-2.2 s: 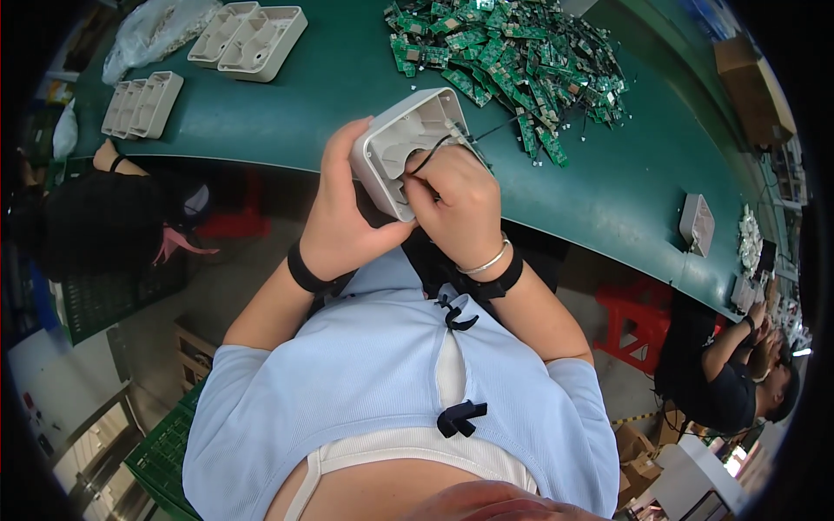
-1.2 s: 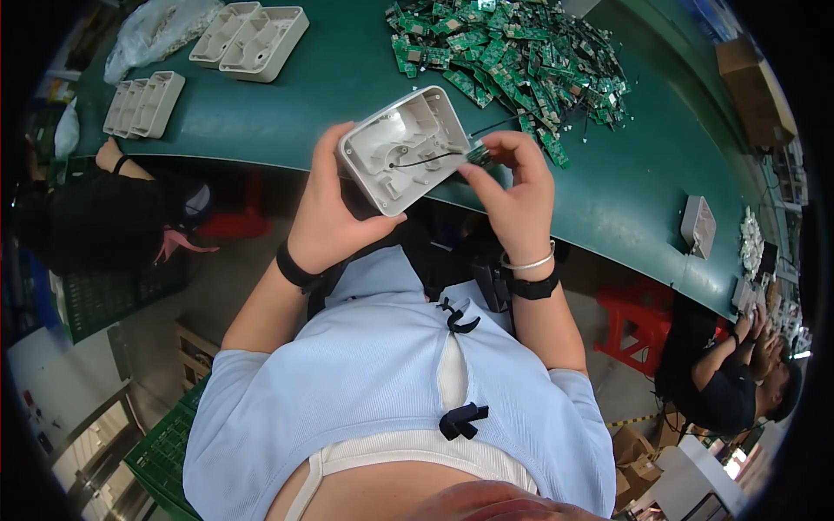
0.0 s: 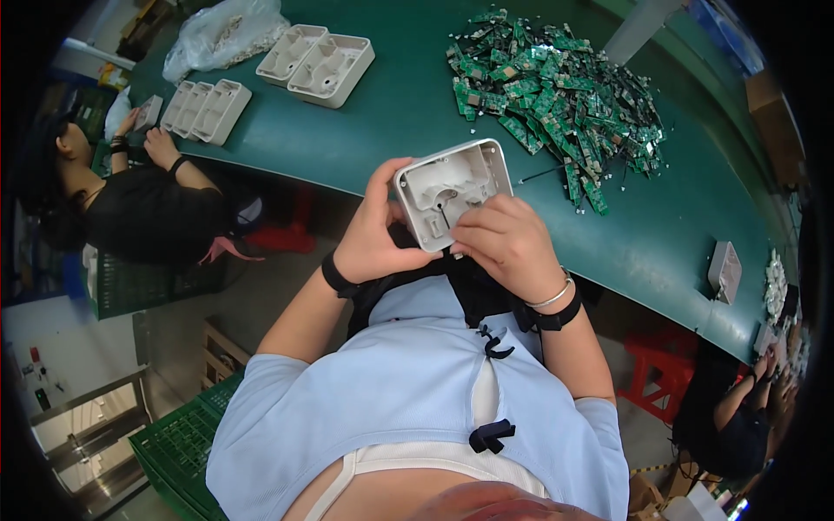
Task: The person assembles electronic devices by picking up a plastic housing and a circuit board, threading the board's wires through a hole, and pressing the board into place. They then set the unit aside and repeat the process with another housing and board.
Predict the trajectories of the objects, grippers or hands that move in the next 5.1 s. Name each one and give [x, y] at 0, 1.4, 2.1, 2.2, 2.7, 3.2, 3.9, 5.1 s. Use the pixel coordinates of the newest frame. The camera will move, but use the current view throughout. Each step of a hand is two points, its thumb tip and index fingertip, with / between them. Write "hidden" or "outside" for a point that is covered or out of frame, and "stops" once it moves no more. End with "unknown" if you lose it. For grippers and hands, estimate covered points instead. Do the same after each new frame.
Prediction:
white plastic housing: [452, 193] [718, 262] [728, 273] stops
white plastic housing: [331, 69] [428, 149] [460, 174] [467, 174] [522, 196] [517, 200] [513, 206] [497, 195]
white plastic housing: [289, 53] [380, 99] [409, 121] [413, 121] stops
green circuit board with wire: hidden [591, 195] [598, 201] [598, 202] [595, 204] [575, 211] [560, 213] [502, 248]
left hand: [439, 254]/[409, 156] [401, 200]/[378, 151] [438, 228]/[421, 180] [441, 228]/[427, 179] [475, 242]/[493, 164] [479, 246]/[488, 160] [479, 256]/[484, 166] [468, 249]/[453, 153]
right hand: [459, 252]/[461, 235] [716, 287]/[718, 284] [554, 156]/[540, 148] [577, 151]/[564, 142] [538, 215]/[541, 204] [515, 220]/[522, 211] [507, 224]/[512, 218] [514, 263]/[512, 252]

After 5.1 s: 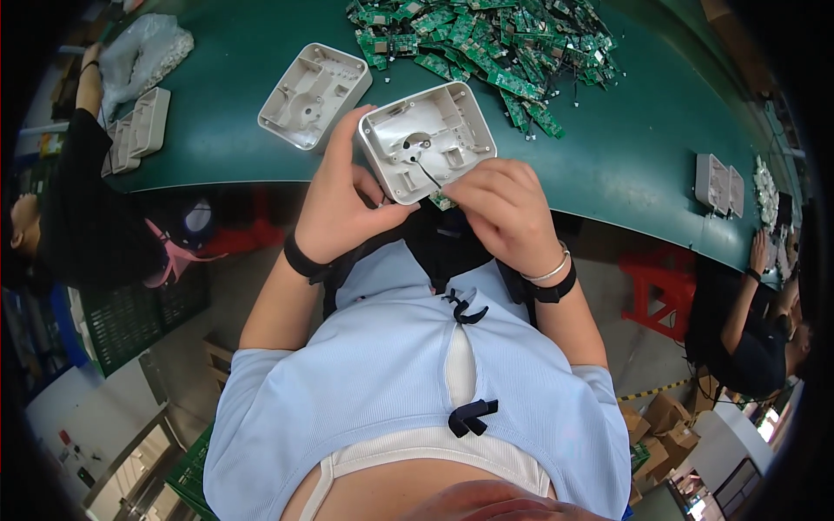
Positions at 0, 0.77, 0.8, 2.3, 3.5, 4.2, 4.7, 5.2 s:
white plastic housing: [426, 142] [410, 148] [410, 147] [687, 165] stops
white plastic housing: [314, 96] [314, 96] [314, 96] [315, 99] [426, 147] stops
green circuit board with wire: [443, 199] [420, 213] [418, 212] [686, 200] stops
green circuit board with wire: hidden hidden hidden hidden [515, 126] [499, 126] [472, 120] [492, 117]
left hand: [410, 208]/[369, 110] [409, 217]/[366, 123] [408, 218]/[365, 125] [308, 147]/[256, 100] [417, 207]/[388, 111] [419, 211]/[393, 115] [425, 212]/[388, 115] [421, 216]/[382, 116]
right hand: [466, 211]/[459, 201] [445, 212]/[428, 200] [444, 214]/[425, 203] [581, 85]/[571, 59] [450, 167]/[444, 153] [445, 171]/[438, 162] [470, 154]/[478, 133] [488, 137]/[500, 130]

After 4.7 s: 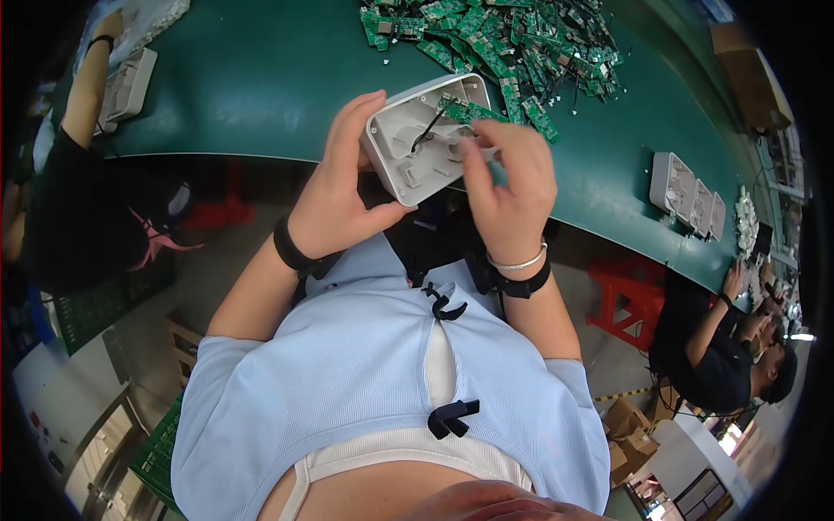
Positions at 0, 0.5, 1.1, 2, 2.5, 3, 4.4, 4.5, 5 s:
white plastic housing: [427, 137] [426, 136] [426, 138] [423, 138] [443, 150] [635, 161] [695, 197] stops
green circuit board with wire: [472, 113] [491, 113] [447, 170] [433, 195] [423, 224] [619, 196] hidden hidden hidden
left hand: [409, 202]/[385, 97] [404, 205]/[378, 98] [408, 206]/[375, 99] [395, 212]/[362, 101] [396, 221]/[373, 105] [376, 186]/[366, 92] [391, 210]/[403, 163] [395, 208]/[411, 161] [379, 208]/[387, 166]
right hand: [464, 148]/[476, 127] [484, 133]/[497, 127] [462, 178]/[449, 157] [417, 205]/[422, 187] [433, 220]/[429, 216] [620, 190]/[623, 187] [648, 164]/[650, 146] [606, 134]/[602, 108] [625, 98]/[621, 98]

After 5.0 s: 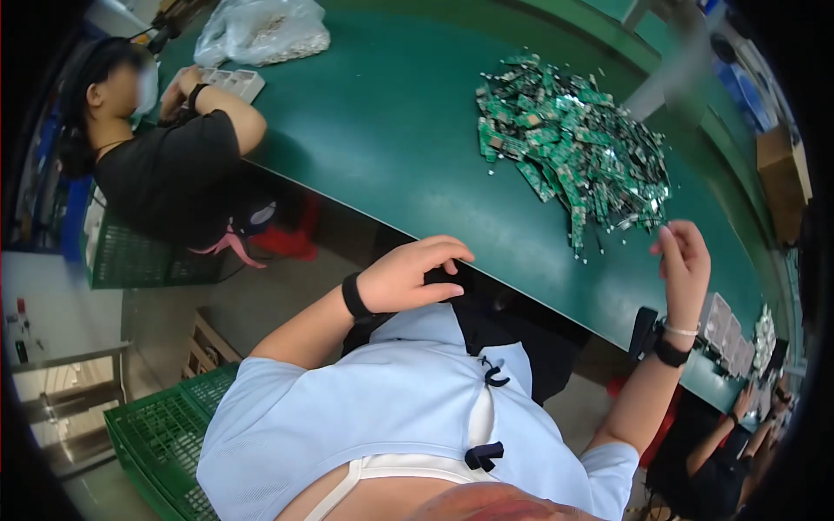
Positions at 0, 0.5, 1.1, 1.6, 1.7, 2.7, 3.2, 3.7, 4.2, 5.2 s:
green circuit board with wire: hidden [578, 222] [548, 225] [538, 234] stops
left hand: [453, 291]/[469, 259] [456, 261]/[464, 225] [418, 221]/[415, 182] [423, 211]/[414, 170] [423, 211]/[412, 168] [355, 59]/[312, 52] [468, 199]/[457, 133] [438, 209]/[426, 160] [443, 206]/[434, 170] unknown
right hand: [665, 230]/[662, 230] [586, 245]/[583, 235] [531, 256]/[534, 252] [520, 264]/[525, 261] [520, 264]/[525, 260] [520, 263]/[525, 260] [511, 268]/[517, 262] [513, 270]/[518, 265] [522, 264]/[526, 262] [518, 263]/[523, 261]

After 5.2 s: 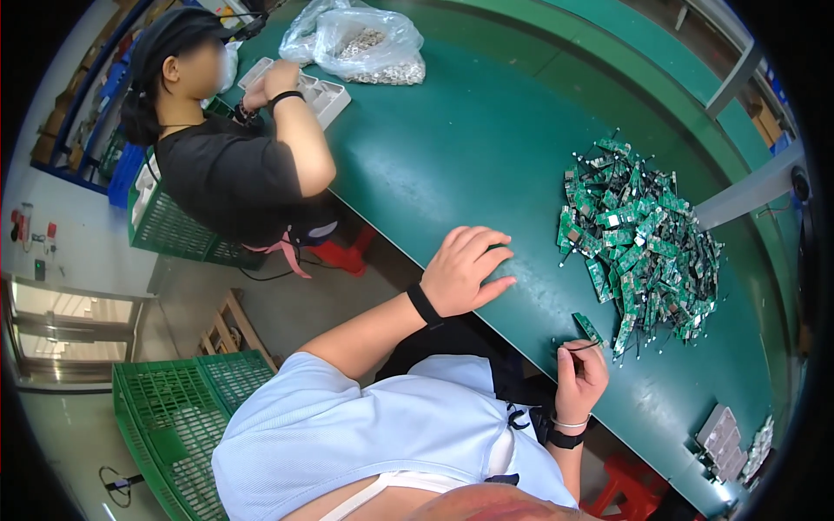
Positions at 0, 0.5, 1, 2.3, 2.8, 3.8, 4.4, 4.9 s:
white plastic housing: [328, 103] [328, 103] [328, 103] [328, 103] [328, 103] [409, 118] [498, 249] [556, 352]
white plastic housing: [300, 86] [300, 86] [300, 86] [300, 86] [300, 86] [366, 100] [458, 189] [529, 269]
green circuit board with wire: [588, 328] [585, 332] [586, 329] [586, 331] [586, 330] [584, 333] [586, 331] [621, 340]
right hand: [561, 353]/[566, 352] [556, 353]/[560, 351] [566, 348]/[566, 347] [555, 349]/[560, 347] [554, 349]/[559, 347] [550, 351]/[556, 350] [556, 347]/[561, 344] [616, 364]/[619, 356]

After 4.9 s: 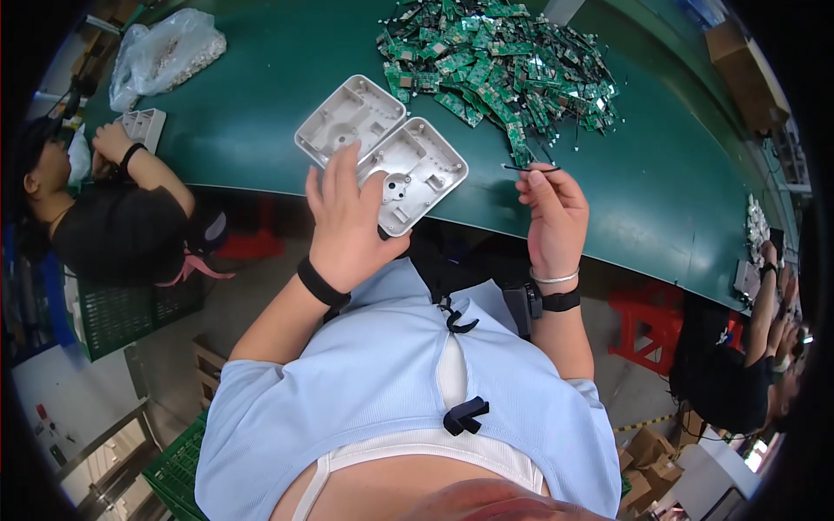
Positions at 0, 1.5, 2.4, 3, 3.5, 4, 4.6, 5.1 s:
white plastic housing: [412, 175] [457, 175] [454, 170] [444, 167] [503, 178] [699, 219] stops
white plastic housing: [349, 121] [351, 127] [351, 127] [351, 127] [351, 127] [351, 127] [368, 141] [422, 171]
green circuit board with wire: [520, 151] [506, 147] [465, 226] [460, 222] [511, 240] [622, 243] [699, 247] [699, 247]
left hand: [397, 229]/[383, 173] [431, 226]/[425, 142] [429, 228]/[408, 139] [429, 227]/[404, 140] [416, 241]/[382, 138] [344, 191]/[289, 115] [362, 195]/[304, 120] [407, 229]/[367, 139]
right hand: [530, 176]/[528, 168] [515, 190]/[515, 183] [473, 242]/[473, 230] [467, 223]/[466, 207] [516, 235]/[513, 226] [696, 240]/[699, 237] [603, 154]/[607, 139] [571, 92]/[555, 88]

